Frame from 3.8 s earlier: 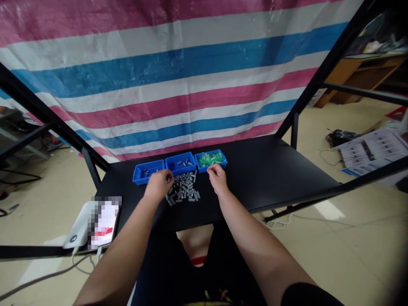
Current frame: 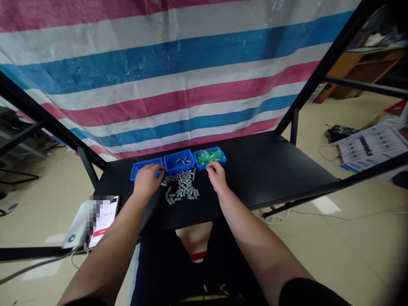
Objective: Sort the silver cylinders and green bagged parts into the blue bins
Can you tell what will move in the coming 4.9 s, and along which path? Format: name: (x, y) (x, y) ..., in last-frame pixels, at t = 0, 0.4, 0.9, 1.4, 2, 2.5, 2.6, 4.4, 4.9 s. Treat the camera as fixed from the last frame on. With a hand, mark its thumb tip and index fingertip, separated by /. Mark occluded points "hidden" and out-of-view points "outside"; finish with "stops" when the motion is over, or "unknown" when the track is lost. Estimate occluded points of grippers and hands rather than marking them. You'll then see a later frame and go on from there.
small dark metal cylinder: hidden hidden hidden hidden hidden (161, 175) (152, 169) hidden hidden
left hand: (163, 172)/(165, 171) (167, 181)/(169, 179) (181, 192)/(185, 190) (175, 183)/(177, 181) (180, 187)/(183, 185) (166, 173)/(167, 172) (158, 169)/(158, 167) (202, 193)/(204, 191) (147, 169)/(146, 166)

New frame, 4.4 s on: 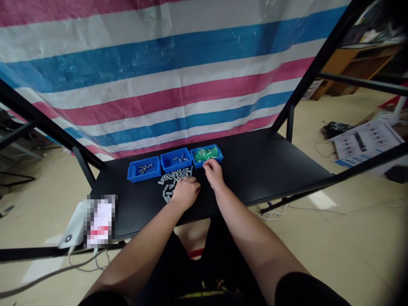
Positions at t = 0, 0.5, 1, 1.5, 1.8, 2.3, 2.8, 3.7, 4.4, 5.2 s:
silver cylinder: hidden hidden hidden hidden hidden (187, 176) (181, 164) hidden hidden hidden
left hand: (199, 190)/(201, 188) (144, 168)/(142, 165) (152, 183)/(154, 182) (154, 184)/(157, 183) (155, 184)/(156, 183) (155, 185)/(157, 182) (156, 185)/(157, 183) (163, 186)/(163, 185) (165, 188)/(165, 188) (165, 191)/(164, 190)

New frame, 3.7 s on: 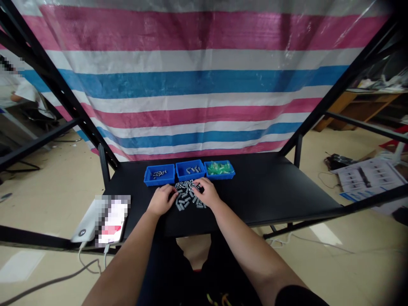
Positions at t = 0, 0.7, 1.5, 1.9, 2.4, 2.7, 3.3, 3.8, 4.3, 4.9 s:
silver cylinder: hidden hidden hidden hidden (187, 196) (189, 196) (191, 192) (202, 172) hidden hidden
right hand: (194, 187)/(193, 183) (196, 179)/(194, 176) (202, 180)/(202, 179) (192, 193)/(191, 190) (188, 199)/(188, 194) (192, 197)/(190, 196) (191, 193)/(191, 192) (202, 173)/(203, 170) (202, 185)/(200, 184) (190, 195)/(190, 193)

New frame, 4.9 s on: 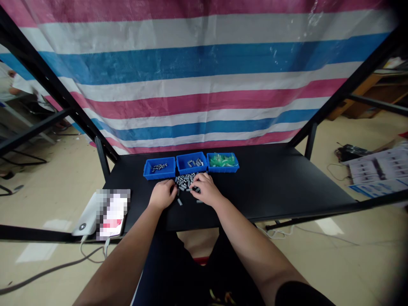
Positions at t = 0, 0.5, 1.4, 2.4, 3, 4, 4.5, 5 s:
silver cylinder: (191, 187) (199, 165) hidden hidden hidden hidden hidden hidden
silver cylinder: hidden hidden (194, 185) (200, 164) hidden hidden hidden hidden
silver cylinder: hidden hidden hidden hidden (196, 185) (201, 164) hidden hidden
right hand: (192, 191)/(191, 189) (199, 167)/(201, 167) (194, 189)/(195, 186) (200, 166)/(202, 169) (196, 185)/(196, 183) (200, 164)/(200, 165) (198, 176)/(195, 176) (190, 187)/(186, 185)

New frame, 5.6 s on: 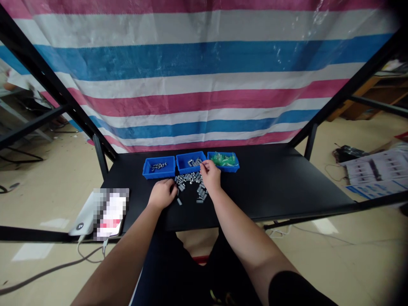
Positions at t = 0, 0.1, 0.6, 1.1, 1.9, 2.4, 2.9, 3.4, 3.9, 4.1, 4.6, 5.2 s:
silver cylinder: hidden hidden hidden hidden hidden hidden hidden (181, 190) (200, 167) (200, 166) hidden hidden
right hand: (202, 164)/(202, 164) (201, 164)/(201, 165) (189, 185)/(187, 182) (185, 187)/(185, 185) (200, 170)/(199, 166) (203, 174)/(201, 172) (197, 184)/(196, 180) (182, 193)/(182, 189) (200, 169)/(200, 167) (200, 168)/(200, 166) (202, 173)/(200, 168) (182, 186)/(181, 185)

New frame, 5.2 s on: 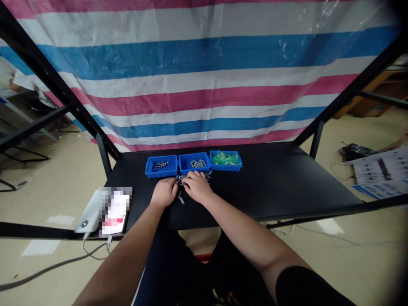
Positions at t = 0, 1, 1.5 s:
right hand: (184, 185)/(183, 184) (198, 175)/(198, 176) (195, 183)/(190, 179)

